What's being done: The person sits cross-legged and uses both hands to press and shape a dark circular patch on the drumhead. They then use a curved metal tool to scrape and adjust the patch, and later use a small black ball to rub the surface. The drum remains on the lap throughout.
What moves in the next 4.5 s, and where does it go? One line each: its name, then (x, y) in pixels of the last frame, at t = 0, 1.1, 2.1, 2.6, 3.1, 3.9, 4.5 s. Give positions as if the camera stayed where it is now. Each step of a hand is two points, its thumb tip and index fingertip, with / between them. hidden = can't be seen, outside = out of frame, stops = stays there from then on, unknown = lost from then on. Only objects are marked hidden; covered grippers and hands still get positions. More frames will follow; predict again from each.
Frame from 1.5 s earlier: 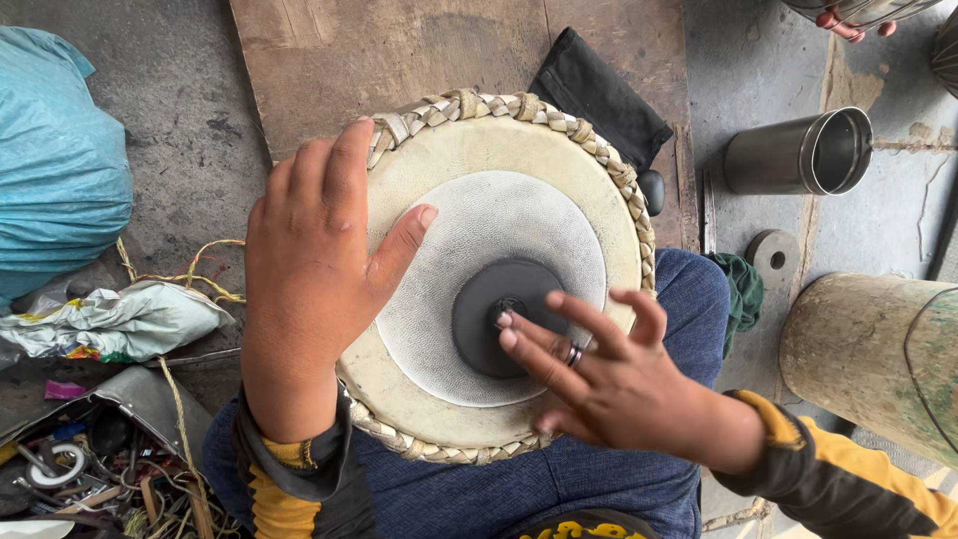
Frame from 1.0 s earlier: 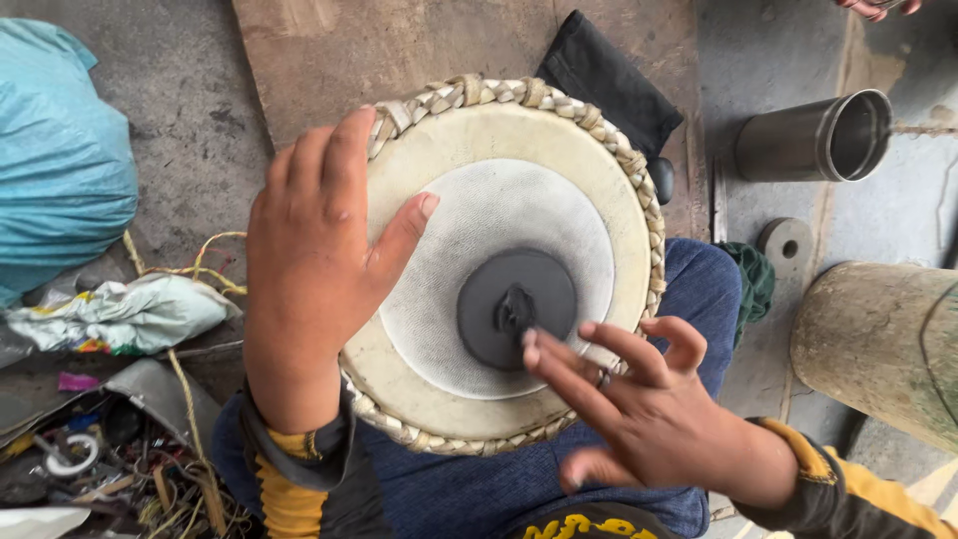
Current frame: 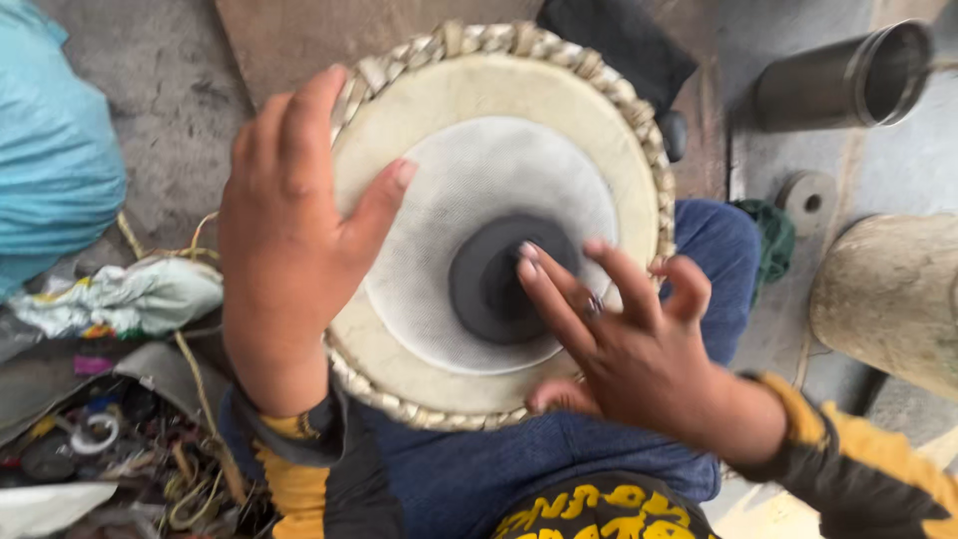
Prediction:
tabla drum with braided rim: (489, 232) (480, 250) (484, 258) (476, 253) (484, 257) (475, 253) (463, 257)
left hand: (419, 173)/(341, 86) (403, 185)/(326, 97) (416, 181)/(344, 95) (391, 190)/(320, 108) (409, 192)/(345, 109) (398, 188)/(322, 102) (386, 188)/(315, 108)
right hand: (520, 409)/(531, 277) (495, 463)/(496, 331) (477, 457)/(499, 316) (492, 519)/(502, 340) (501, 425)/(521, 302) (511, 487)/(525, 320) (496, 474)/(522, 317)

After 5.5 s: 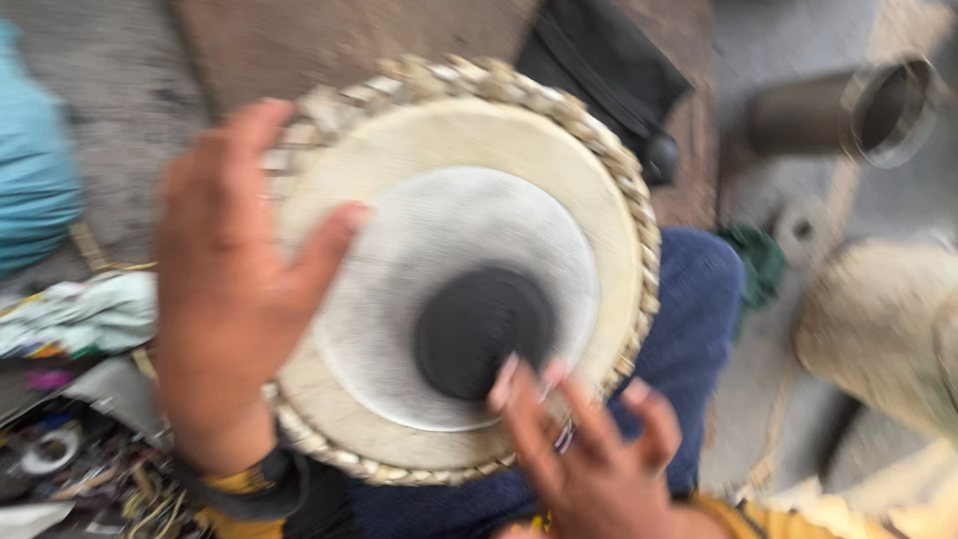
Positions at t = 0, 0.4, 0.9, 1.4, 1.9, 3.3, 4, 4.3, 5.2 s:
tabla drum with braided rim: (457, 277) (460, 268) (446, 261) (455, 269) (454, 264) (455, 269) (444, 280) (454, 278) (451, 299)
left hand: (375, 212)/(279, 104) (358, 207)/(272, 113) (365, 202)/(280, 118) (372, 205)/(286, 112) (371, 193)/(283, 109) (389, 189)/(297, 103) (381, 209)/(295, 114) (378, 217)/(292, 127) (272, 177)/(115, 89)
right hand: (459, 499)/(494, 348) (465, 501)/(472, 362) (454, 444)/(501, 304) (438, 526)/(460, 363) (477, 437)/(526, 301) (476, 445)/(507, 306) (469, 472)/(476, 325) (468, 537)/(478, 379) (598, 301)/(697, 168)

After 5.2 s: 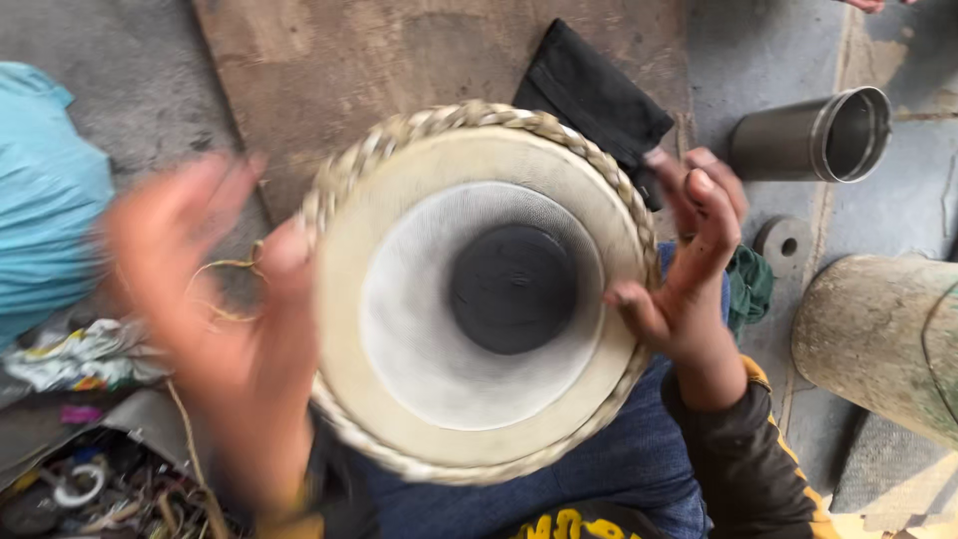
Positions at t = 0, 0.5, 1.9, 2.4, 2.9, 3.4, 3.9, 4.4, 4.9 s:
tabla drum with braided rim: (482, 295) (487, 284) (475, 276) (486, 280) (472, 283) (475, 275) (468, 285) (484, 279) (490, 280)
left hand: (349, 191)/(234, 126) (416, 246)/(353, 157) (435, 222)/(358, 110) (442, 237)/(378, 131) (426, 237)/(353, 134) (430, 243)/(359, 143) (436, 245)/(362, 139) (429, 244)/(363, 140) (421, 244)/(356, 146)
right hand: (602, 300)/(680, 184) (542, 413)/(546, 270) (487, 455)/(526, 305) (493, 433)/(513, 291) (503, 434)/(535, 290) (487, 455)/(492, 314) (503, 397)/(531, 270) (495, 455)/(536, 310) (521, 478)/(527, 345)

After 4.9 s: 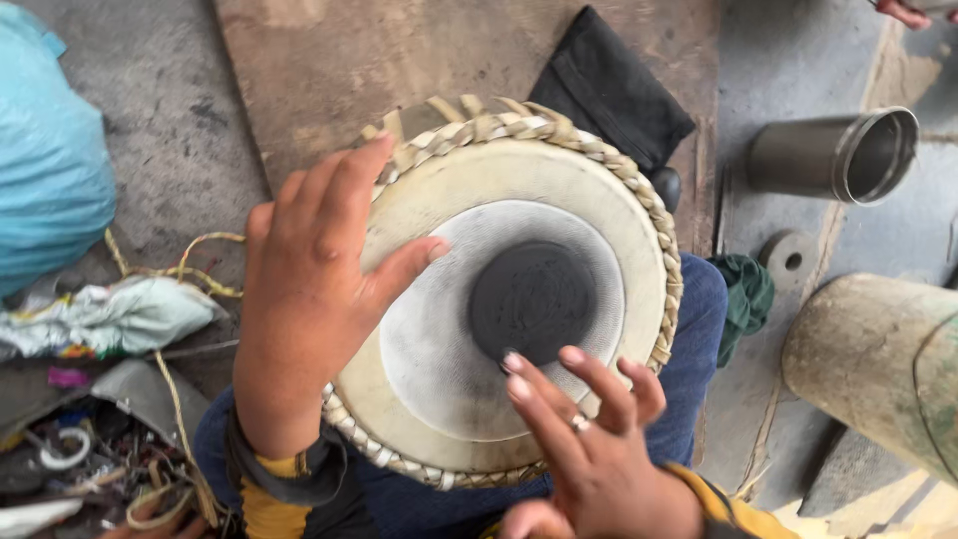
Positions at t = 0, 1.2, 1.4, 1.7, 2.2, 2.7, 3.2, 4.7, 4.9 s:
left hand: (434, 259)/(373, 157) (450, 239)/(413, 143) (449, 234)/(410, 135) (450, 242)/(415, 145) (441, 237)/(402, 141) (451, 237)/(414, 142) (459, 239)/(419, 144) (454, 247)/(414, 149) (453, 250)/(414, 150)
right hand: (520, 505)/(534, 368) (472, 493)/(499, 340) (501, 440)/(540, 291) (495, 469)/(507, 316) (553, 453)/(554, 299) outside/(533, 352) (474, 468)/(491, 318) (491, 419)/(510, 293) (487, 445)/(504, 331)

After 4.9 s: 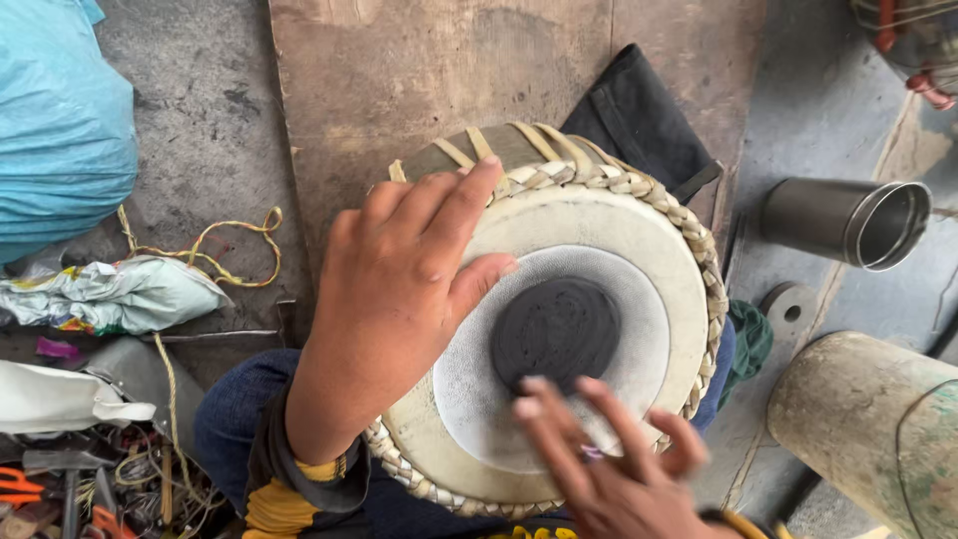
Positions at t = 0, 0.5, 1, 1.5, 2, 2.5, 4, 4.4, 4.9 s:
tabla drum with braided rim: (548, 332) (543, 334) (536, 338) (477, 322) (509, 344) (516, 330) (537, 346) (540, 337) (540, 347)
black cloth: (644, 123) (644, 123) (644, 123) (644, 123) (619, 134) (674, 113) stops
left hand: (500, 273)/(477, 169) (505, 272)/(481, 166) (457, 263)/(447, 162) (352, 305)/(288, 280) (447, 290)/(385, 211) (449, 276)/(385, 200) (480, 257)/(451, 156) (485, 257)/(450, 155) (492, 245)/(426, 148)
right hand: (509, 473)/(534, 356) (506, 465)/(530, 340) (801, 308)/(807, 268) (608, 211)/(638, 157) (643, 149)/(647, 145) (669, 165)/(694, 106) (690, 187)/(715, 143) (663, 184)/(671, 139) (724, 207)/(731, 163)

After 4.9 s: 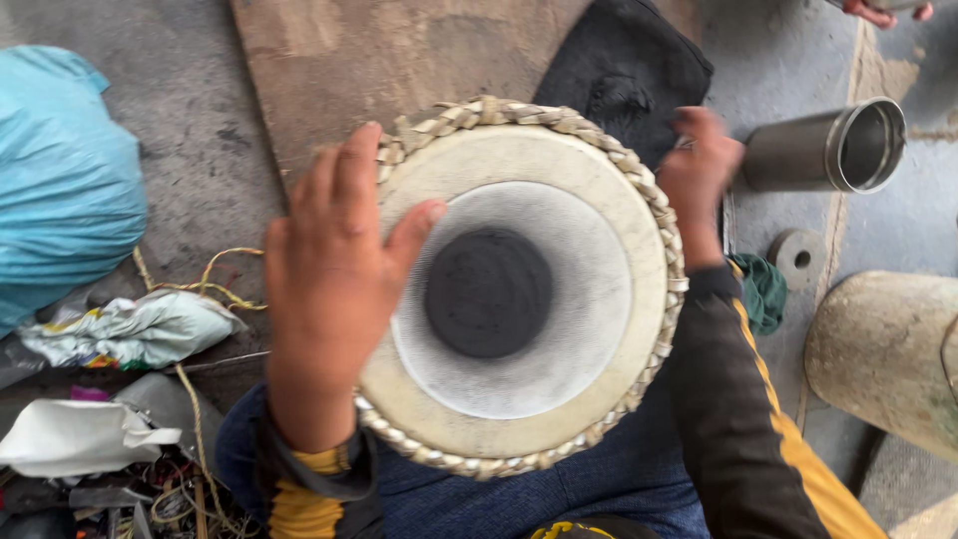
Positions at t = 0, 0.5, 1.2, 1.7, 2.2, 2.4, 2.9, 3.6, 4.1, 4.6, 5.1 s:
tabla drum with braided rim: (509, 292) (504, 293) (497, 293) (500, 285) (500, 285) (505, 286) (502, 287) (508, 281) (504, 277) (500, 266) (497, 270)
left hand: (447, 206)/(370, 128) (447, 216)/(376, 134) (436, 210)/(388, 160) (436, 201)/(396, 149) (435, 209)/(392, 152) (437, 210)/(397, 156) (427, 216)/(388, 166) (422, 215)/(376, 179) (442, 221)/(398, 139) (443, 211)/(400, 125) (444, 214)/(402, 126)
right hand: (691, 157)/(686, 113) (523, 433)/(516, 312) (461, 498)/(478, 336) (467, 428)/(475, 300) (477, 449)/(518, 298) (467, 418)/(485, 294) (488, 415)/(524, 283) (637, 477)/(661, 372) (536, 470)/(489, 367) (485, 477)/(503, 338) (492, 421)/(502, 334)

